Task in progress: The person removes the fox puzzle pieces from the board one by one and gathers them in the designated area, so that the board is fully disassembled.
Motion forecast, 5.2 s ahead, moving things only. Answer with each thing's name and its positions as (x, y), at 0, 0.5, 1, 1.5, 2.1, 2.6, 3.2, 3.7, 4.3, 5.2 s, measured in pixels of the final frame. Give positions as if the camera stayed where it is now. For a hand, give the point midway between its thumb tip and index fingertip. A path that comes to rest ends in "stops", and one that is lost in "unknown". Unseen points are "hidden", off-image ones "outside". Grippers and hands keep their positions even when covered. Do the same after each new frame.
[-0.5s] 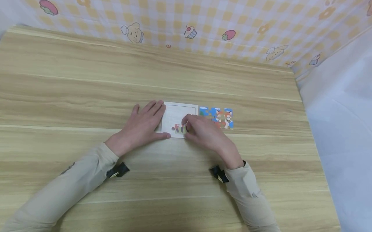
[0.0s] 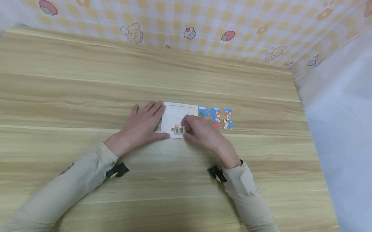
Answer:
puzzle piece with fox legs: (179, 129) (179, 129) (180, 129) (180, 129) (179, 129) (179, 129) (202, 121) (218, 131) (217, 138) (217, 138)
right hand: (181, 131) (181, 130) (182, 130) (182, 130) (183, 130) (184, 129) (207, 122) (225, 132) (222, 139) (223, 140)

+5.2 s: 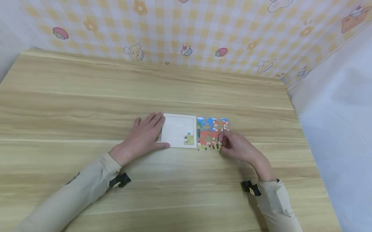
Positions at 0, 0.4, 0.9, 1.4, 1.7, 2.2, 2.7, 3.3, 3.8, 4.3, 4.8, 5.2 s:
right hand: (221, 146) (220, 145) (220, 143) (197, 140) (190, 141) stops

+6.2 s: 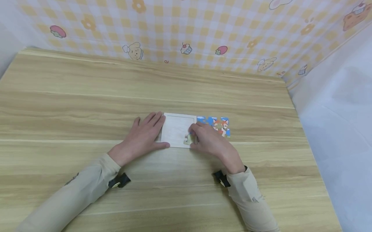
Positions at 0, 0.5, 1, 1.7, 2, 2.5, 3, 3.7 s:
green corner puzzle piece: (188, 139) (188, 138) (203, 134) (225, 139) (227, 143) stops
right hand: (189, 140) (188, 139) (203, 135) (227, 139) (229, 144) (227, 147) (228, 147) (235, 146)

